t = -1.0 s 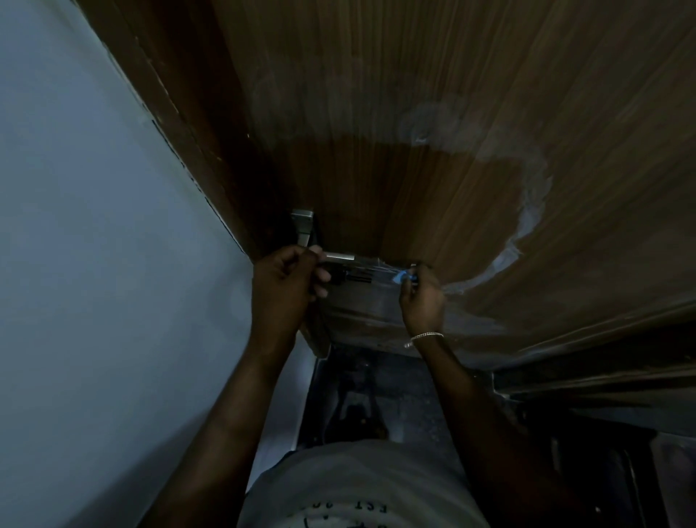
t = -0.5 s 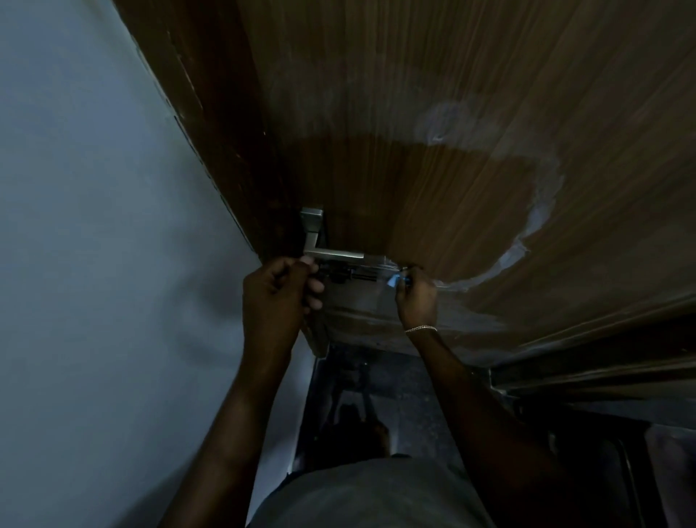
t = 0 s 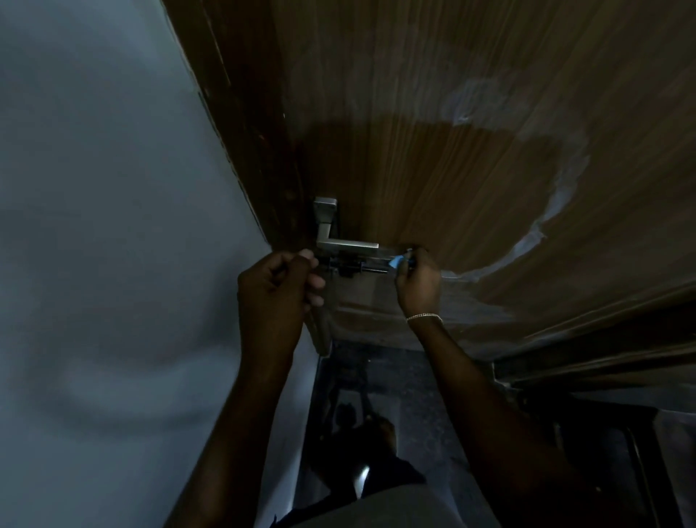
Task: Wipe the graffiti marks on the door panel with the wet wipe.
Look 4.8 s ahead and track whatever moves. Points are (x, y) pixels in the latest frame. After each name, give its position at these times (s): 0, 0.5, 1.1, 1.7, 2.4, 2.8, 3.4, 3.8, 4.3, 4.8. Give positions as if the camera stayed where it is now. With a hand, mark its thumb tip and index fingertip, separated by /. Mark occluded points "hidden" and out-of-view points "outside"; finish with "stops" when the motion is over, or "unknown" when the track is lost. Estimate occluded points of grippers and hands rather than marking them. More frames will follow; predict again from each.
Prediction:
blue wet wipe: (397, 262) (358, 258) (356, 254) (326, 262) (330, 261) (332, 261) (365, 263) (384, 270) (413, 277) (435, 274)
left hand: (303, 252)/(317, 264) (299, 260)/(313, 272) (289, 283)/(305, 295) (280, 300)/(293, 309) (292, 288)/(305, 300) (286, 289)/(300, 293) (300, 282)/(312, 292) (316, 281)/(327, 289) (339, 269)/(348, 279) (361, 270)/(366, 275)
right hand: (409, 260)/(407, 255) (372, 265)/(368, 257) (370, 260)/(367, 255) (339, 262)/(336, 254) (315, 267)/(318, 261) (341, 261)/(337, 260) (377, 267)/(375, 259) (390, 278)/(393, 266) (425, 282)/(424, 276) (443, 283)/(446, 273)

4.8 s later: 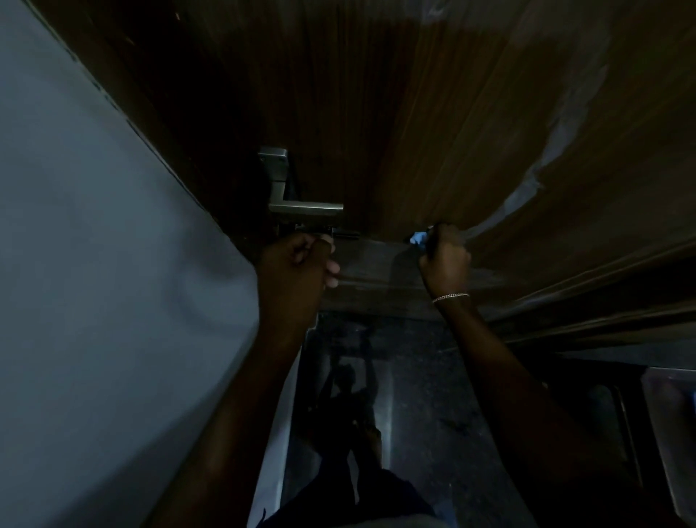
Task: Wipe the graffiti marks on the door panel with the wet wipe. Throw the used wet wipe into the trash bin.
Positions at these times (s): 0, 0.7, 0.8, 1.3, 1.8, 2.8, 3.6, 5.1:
blue wet wipe: (419, 238) (450, 233) (441, 238) (417, 246) (389, 239) (322, 288) outside outside
left hand: (322, 239)/(330, 245) (324, 228)/(332, 240) (324, 232)/(332, 242) (310, 238)/(321, 246) (278, 247)/(293, 256) (309, 303)/(294, 280) outside outside
right hand: (427, 249)/(431, 237) (457, 245)/(462, 231) (448, 251)/(453, 236) (427, 252)/(428, 243) (398, 244)/(401, 235) (326, 294)/(327, 272) (306, 491)/(282, 474) outside

